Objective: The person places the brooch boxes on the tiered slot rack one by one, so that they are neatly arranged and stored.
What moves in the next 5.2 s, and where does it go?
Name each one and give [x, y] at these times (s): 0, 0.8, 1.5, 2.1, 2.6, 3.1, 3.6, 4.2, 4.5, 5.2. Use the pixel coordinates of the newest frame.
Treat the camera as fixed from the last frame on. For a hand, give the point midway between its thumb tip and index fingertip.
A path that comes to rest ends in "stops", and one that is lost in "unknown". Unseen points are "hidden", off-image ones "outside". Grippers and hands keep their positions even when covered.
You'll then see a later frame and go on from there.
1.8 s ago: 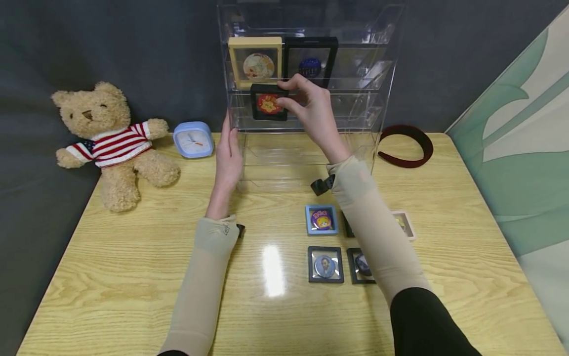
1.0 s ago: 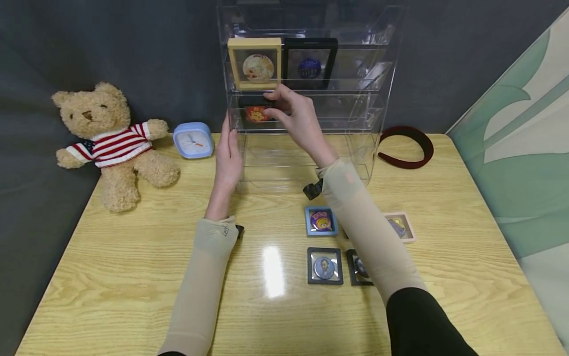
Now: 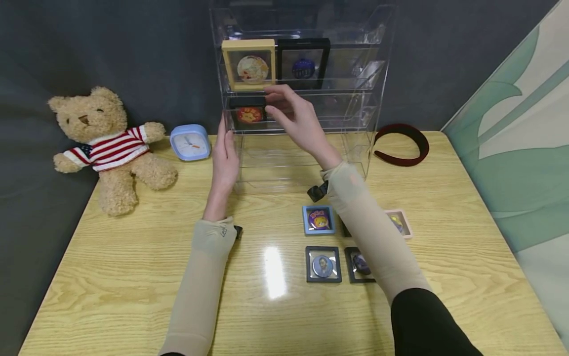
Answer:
pale pink brooch box: [396, 224] [396, 224] [396, 224] [396, 224] [396, 224] [396, 224] [396, 224] [391, 224] [390, 221] [399, 214]
right hand: [271, 99] [323, 102] [362, 115] [410, 130] [421, 170] [411, 198] [402, 218] [400, 225] [399, 222] [412, 207]

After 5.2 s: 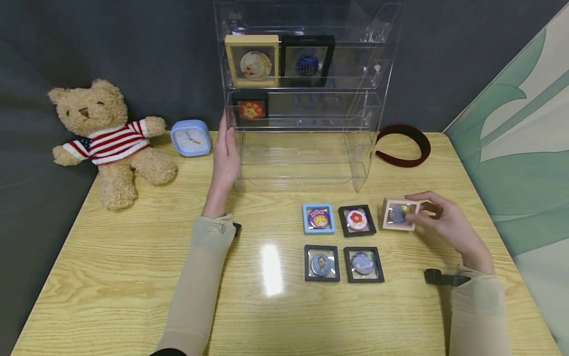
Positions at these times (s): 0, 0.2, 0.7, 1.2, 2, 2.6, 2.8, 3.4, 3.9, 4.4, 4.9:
pale pink brooch box: [400, 215] [403, 209] [405, 190] [400, 176] [372, 146] [339, 118] [328, 110] [303, 98] [294, 104] [291, 109] [290, 109]
right hand: [413, 209] [418, 203] [424, 185] [420, 168] [395, 138] [362, 110] [351, 101] [320, 89] [310, 95] [305, 101] [304, 101]

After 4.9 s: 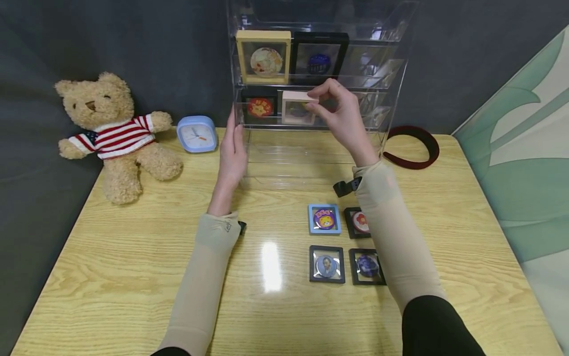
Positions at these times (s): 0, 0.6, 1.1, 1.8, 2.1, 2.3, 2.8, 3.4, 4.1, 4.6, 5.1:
right hand: [314, 100] [320, 94] [338, 96] [383, 111] [408, 128] [419, 150] [414, 199] [398, 234] [384, 261] [383, 267] [383, 265]

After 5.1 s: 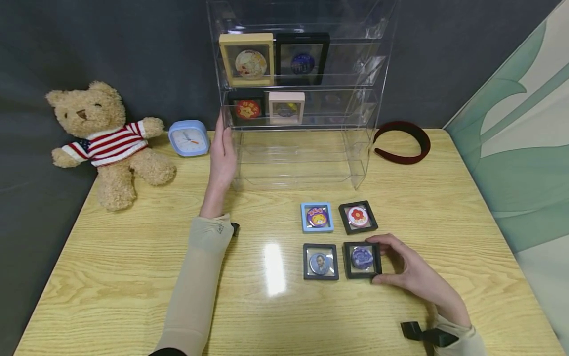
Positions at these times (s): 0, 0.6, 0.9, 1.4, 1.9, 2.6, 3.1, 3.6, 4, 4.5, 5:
black brooch box with blue starry badge: [362, 259] [365, 253] [367, 247] [370, 224] [367, 190] [362, 142] [351, 115] [337, 99] [329, 98] [321, 108] [322, 107]
right hand: [375, 261] [380, 255] [385, 248] [390, 224] [389, 189] [386, 135] [374, 108] [358, 91] [348, 91] [339, 100] [346, 97]

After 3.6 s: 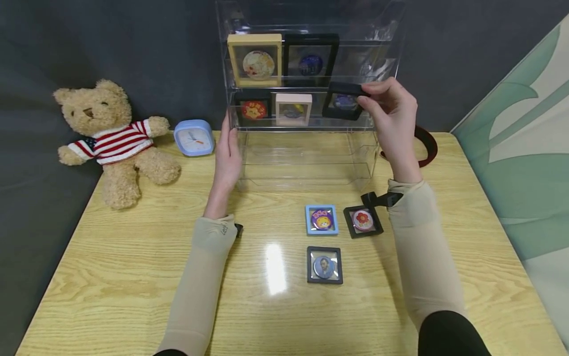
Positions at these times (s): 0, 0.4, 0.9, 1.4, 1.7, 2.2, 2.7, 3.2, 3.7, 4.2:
black brooch box with blue starry badge: [345, 101] [337, 100] [328, 110] stops
right hand: [366, 94] [356, 93] [347, 102] [355, 99] [357, 100] [366, 107] [377, 128] [383, 169] [363, 212] [347, 240]

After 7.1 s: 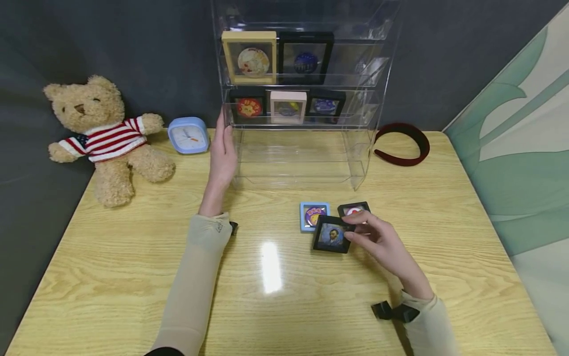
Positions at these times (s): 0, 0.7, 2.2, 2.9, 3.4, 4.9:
black brooch box with portrait badge: [333, 234] [362, 162] [364, 88] [353, 104] stops
right hand: [353, 230] [389, 156] [383, 77] [373, 89] [372, 94] [382, 192]

